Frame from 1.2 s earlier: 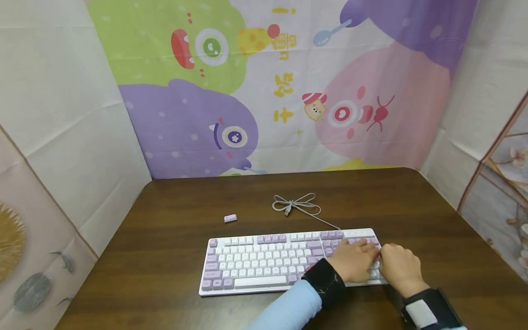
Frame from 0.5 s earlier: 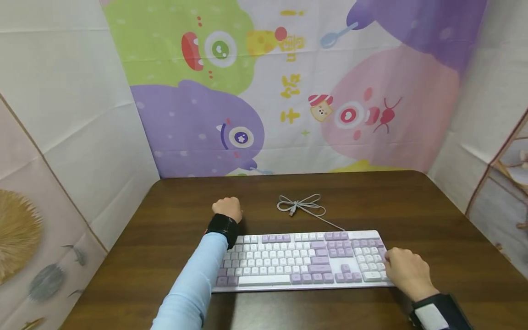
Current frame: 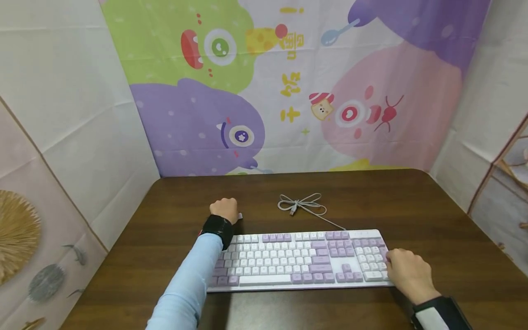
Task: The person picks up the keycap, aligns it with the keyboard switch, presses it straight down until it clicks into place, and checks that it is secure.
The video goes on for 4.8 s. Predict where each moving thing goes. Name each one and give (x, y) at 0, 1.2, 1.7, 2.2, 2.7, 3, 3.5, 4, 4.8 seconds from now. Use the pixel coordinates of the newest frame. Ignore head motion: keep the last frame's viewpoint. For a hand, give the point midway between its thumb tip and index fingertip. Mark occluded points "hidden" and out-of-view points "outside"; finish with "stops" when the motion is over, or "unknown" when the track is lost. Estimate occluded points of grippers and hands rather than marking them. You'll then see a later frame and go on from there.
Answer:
small lilac keycap: (239, 216) (255, 225) (302, 227) (355, 251) (386, 263) (395, 264) (399, 270) (397, 271) (396, 275)
left hand: (235, 209) (251, 220) (296, 225) (345, 246) (375, 255) (379, 259) (378, 269) stops
right hand: (379, 258) (359, 247) (335, 239) (348, 250) (375, 261) (387, 263) (389, 265) (387, 268) (387, 271)

